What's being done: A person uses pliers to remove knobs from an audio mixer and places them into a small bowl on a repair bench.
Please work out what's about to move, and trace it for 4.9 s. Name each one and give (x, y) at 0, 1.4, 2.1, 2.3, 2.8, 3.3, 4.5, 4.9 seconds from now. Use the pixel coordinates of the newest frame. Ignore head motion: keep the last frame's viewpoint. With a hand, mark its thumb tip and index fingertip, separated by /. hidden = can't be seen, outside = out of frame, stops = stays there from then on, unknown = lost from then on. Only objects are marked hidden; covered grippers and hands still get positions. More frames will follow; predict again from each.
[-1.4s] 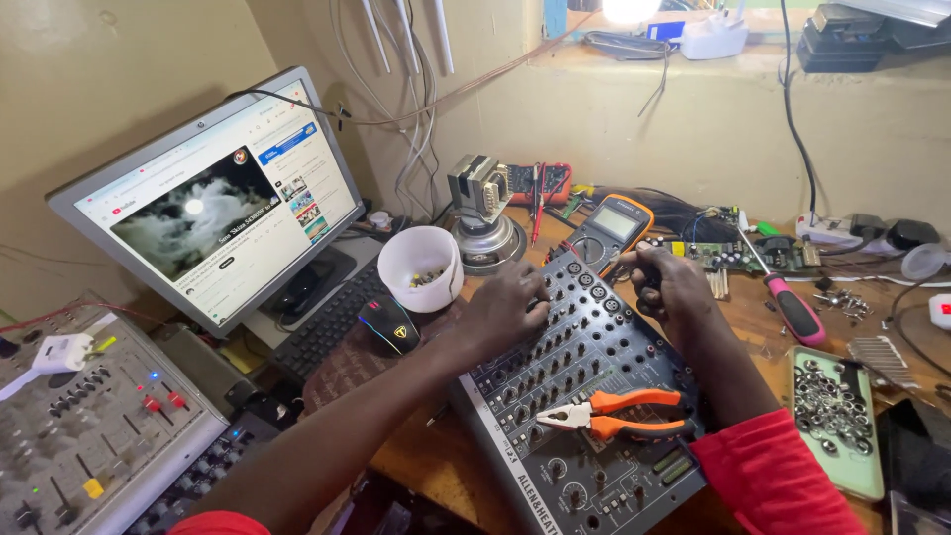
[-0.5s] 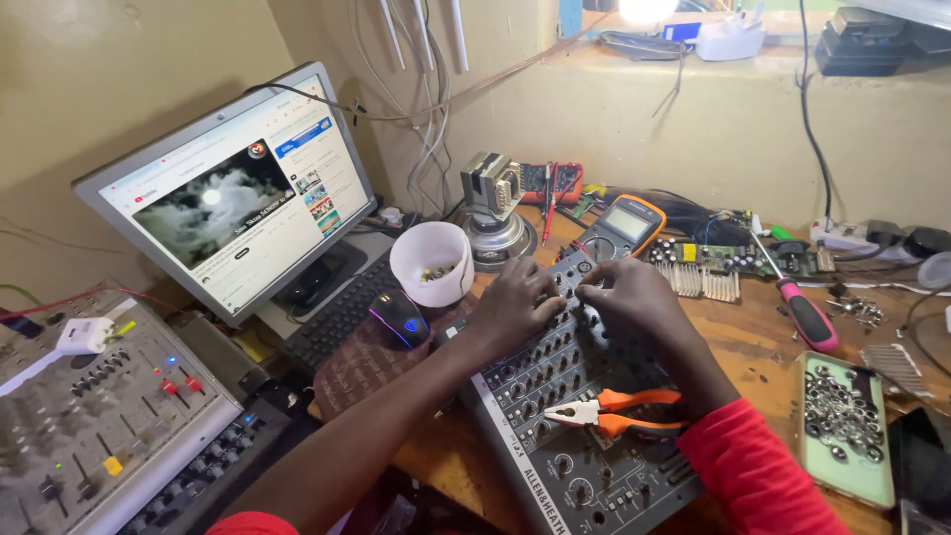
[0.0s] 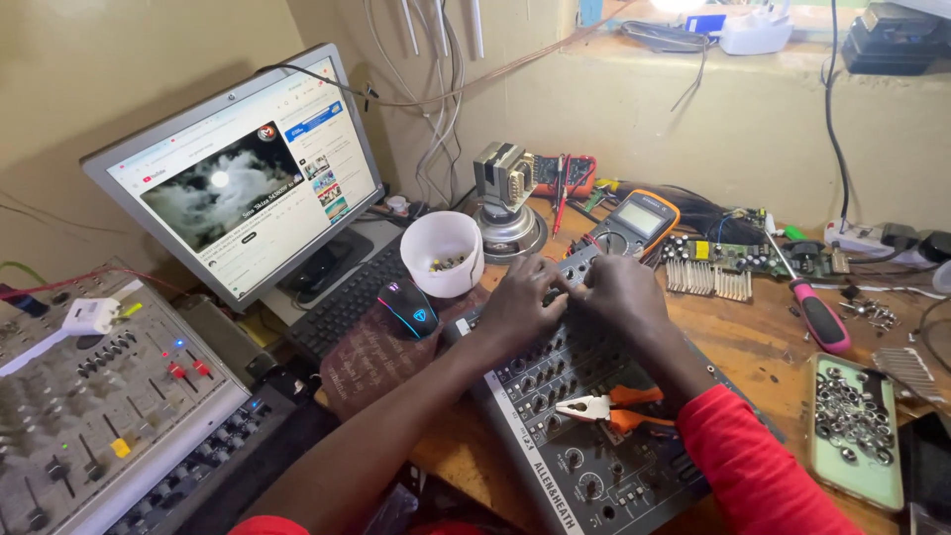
left hand: (566, 297)/(562, 292) (561, 298)/(559, 291) (574, 292)/(559, 293) (569, 296)/(564, 293) (578, 292)/(554, 297) (584, 290)/(556, 292) (569, 295)/(563, 284) (577, 295)/(567, 277)
right hand: (576, 293)/(580, 284) (573, 293)/(583, 285) (588, 275)/(584, 267) (644, 270)/(633, 262) (632, 270)/(622, 264) (631, 273)/(622, 268) (621, 278)/(616, 274) (620, 282)/(616, 278)

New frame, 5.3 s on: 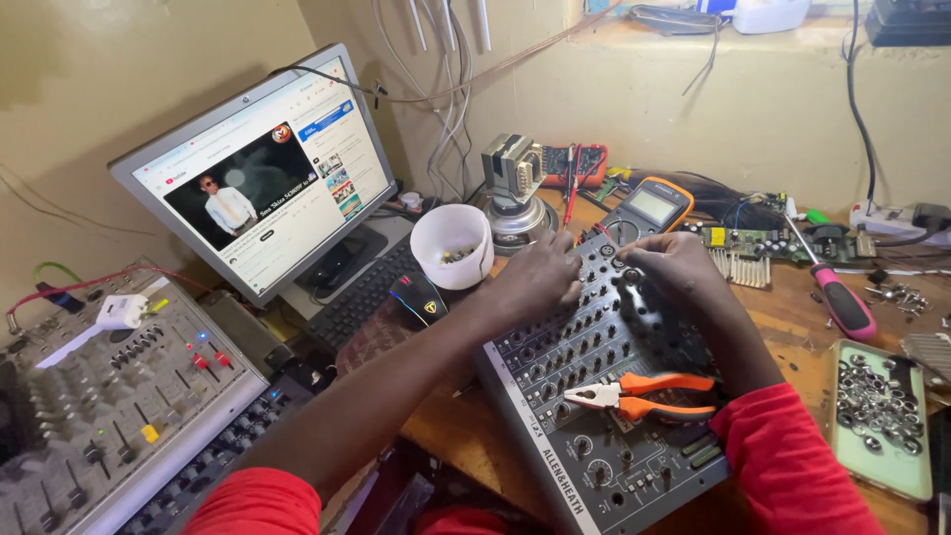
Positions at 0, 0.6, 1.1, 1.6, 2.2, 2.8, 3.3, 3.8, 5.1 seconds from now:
orange-handled pliers: (630, 397) (630, 397) (630, 397) (630, 397) (630, 397) (630, 397) (630, 397) (630, 397) (609, 286)
left hand: (576, 287)/(563, 277) (584, 295)/(570, 283) (626, 228)/(619, 229) (596, 280)/(596, 273) (600, 280)/(590, 268) (596, 274)/(587, 277) (591, 275)/(587, 276) (593, 277)/(592, 273) (601, 252)/(622, 250)
right hand: (626, 268)/(621, 265) (624, 271)/(619, 267) (627, 228)/(612, 244) (671, 213)/(644, 224) (729, 202)/(702, 226) (873, 320)/(835, 327) (731, 351)/(714, 329) (696, 372)/(696, 363) (638, 286)/(622, 225)

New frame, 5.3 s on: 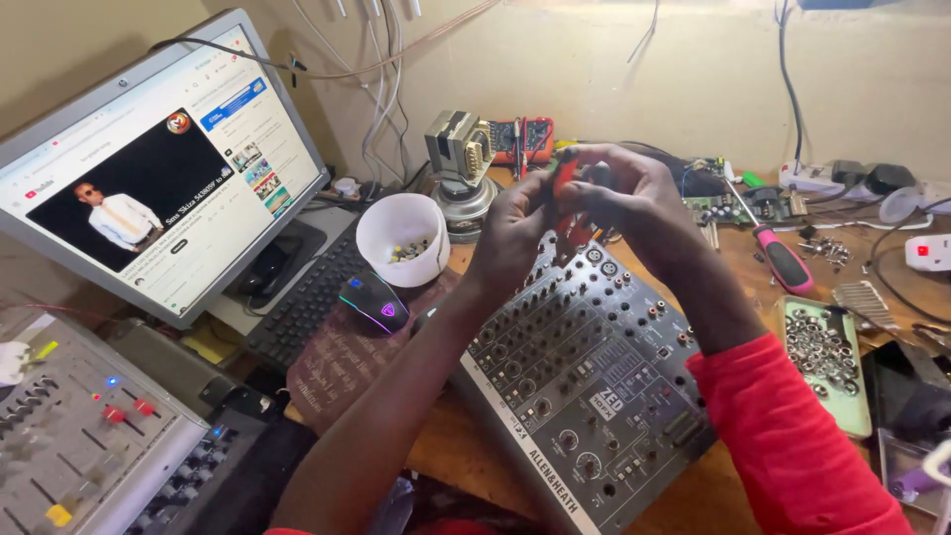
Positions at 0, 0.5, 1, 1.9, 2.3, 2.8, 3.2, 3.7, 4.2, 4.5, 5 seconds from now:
orange-handled pliers: (566, 211) (545, 202) (545, 204) (544, 207) (534, 226) (550, 204) (544, 222) (525, 226) (514, 244) (508, 238) (515, 224)
left hand: (583, 189)/(588, 189) (550, 193)/(554, 177) (553, 195)/(554, 185) (553, 204)/(551, 195) (531, 221)/(519, 213) (556, 206)/(557, 191) (542, 221)/(524, 210) (521, 215)/(518, 207) (503, 247)/(497, 229) (490, 237)/(492, 229) (521, 228)/(514, 211)
right hand: (555, 200)/(556, 156) (539, 217)/(545, 163) (523, 192)/(547, 153) (549, 221)/(545, 161) (536, 219)/(501, 182) (535, 219)/(551, 157) (551, 208)/(514, 183) (527, 230)/(521, 160) (509, 240)/(487, 210) (483, 238)/(469, 190) (500, 242)/(502, 179)

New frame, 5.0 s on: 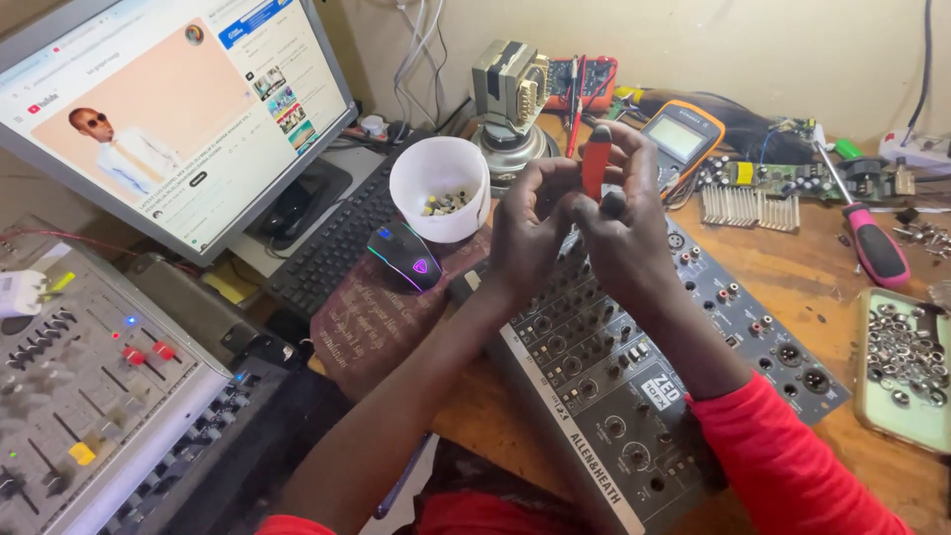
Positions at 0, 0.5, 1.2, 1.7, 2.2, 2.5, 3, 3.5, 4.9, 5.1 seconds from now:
orange-handled pliers: (591, 186) (585, 187) (667, 175) (735, 168) (716, 252) (707, 283) (734, 320) stops
left hand: (592, 190)/(583, 169) (580, 181)/(571, 169) (586, 254)/(584, 241) (596, 250)/(588, 243) (605, 246)/(576, 250) (596, 250)/(585, 245) (598, 248)/(575, 249) (604, 242)/(570, 238) (625, 230)/(618, 227) (622, 223)/(614, 229)
right hand: (567, 206)/(577, 128) (570, 216)/(562, 118) (706, 136)/(698, 67) (782, 127)/(795, 64) (703, 167)/(669, 152) (677, 209)/(663, 191) (658, 233)/(650, 218) (641, 229)/(630, 207) (839, 202)/(812, 218) (904, 266)/(874, 279)

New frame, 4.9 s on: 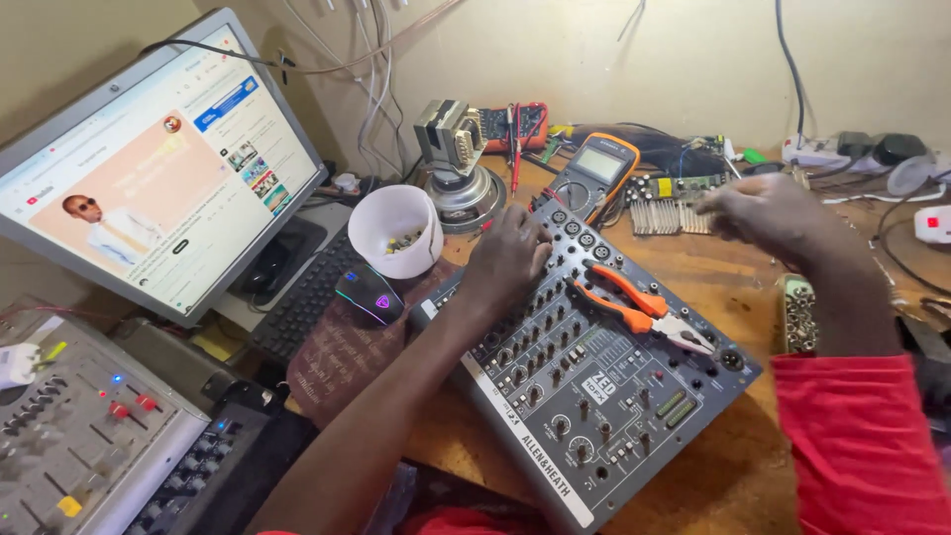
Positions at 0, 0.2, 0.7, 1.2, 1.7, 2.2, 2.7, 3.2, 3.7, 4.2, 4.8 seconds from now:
orange-handled pliers: (640, 311) (640, 311) (640, 311) (608, 200) (541, 190) (530, 180) (532, 180) (537, 190) (524, 198) (515, 200) (524, 192)
left hand: (548, 246)/(544, 244) (543, 239)/(539, 246) (551, 245)/(539, 252) (527, 223)/(537, 205) (533, 195)/(551, 187) (533, 192)/(554, 177) (529, 186)/(553, 179) (521, 199)/(550, 196) (522, 213)/(540, 203) (515, 211)/(530, 189) (513, 200)/(542, 189)
right hand: (713, 199)/(700, 216) (792, 248)/(773, 263) (618, 321)/(623, 261) (602, 191)/(599, 149) (531, 185)/(533, 134) (534, 209)/(553, 138) (530, 197)/(562, 134) (508, 199)/(551, 144) (517, 219)/(520, 165) (497, 226)/(507, 151) (499, 214)/(538, 155)

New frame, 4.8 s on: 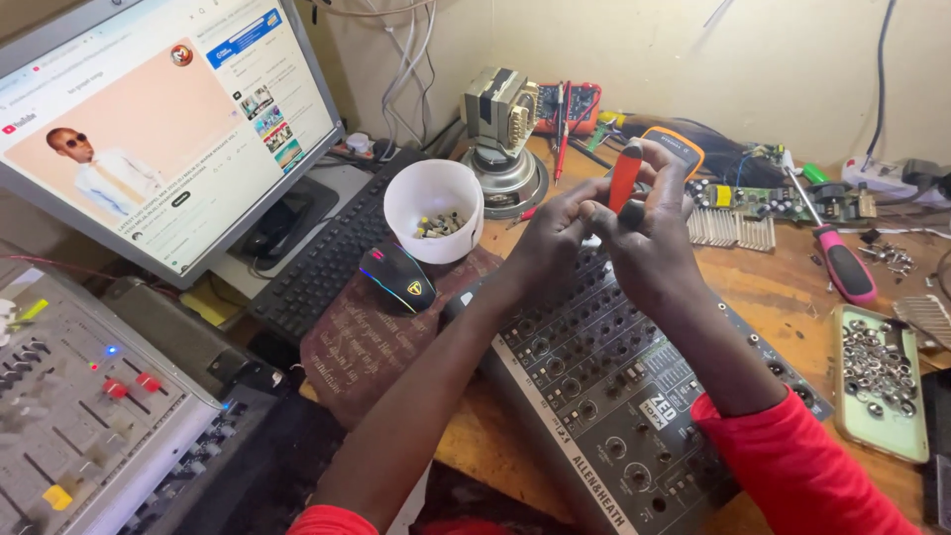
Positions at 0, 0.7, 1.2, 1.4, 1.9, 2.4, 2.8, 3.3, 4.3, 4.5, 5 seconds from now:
orange-handled pliers: (621, 190) (609, 200) (625, 213) (652, 185) (676, 296) (654, 373) stops
left hand: (608, 199)/(644, 190) (604, 208)/(621, 185) (600, 235)/(604, 207) (599, 249)/(605, 224) (622, 251)/(612, 248) (622, 244)/(606, 246) (621, 245)/(598, 240) (600, 258)/(597, 244) (607, 248)/(607, 229) (608, 260)/(603, 237) (751, 230)/(758, 212)
right hand: (586, 211)/(640, 150) (593, 209)/(615, 134) (642, 185)/(595, 194) (672, 175)/(641, 119) (697, 189)/(651, 219) (652, 293)/(646, 300) (678, 245)/(668, 227) (666, 249)/(658, 233) (690, 239)/(681, 221) (691, 237)/(681, 219) (788, 192)/(728, 197)

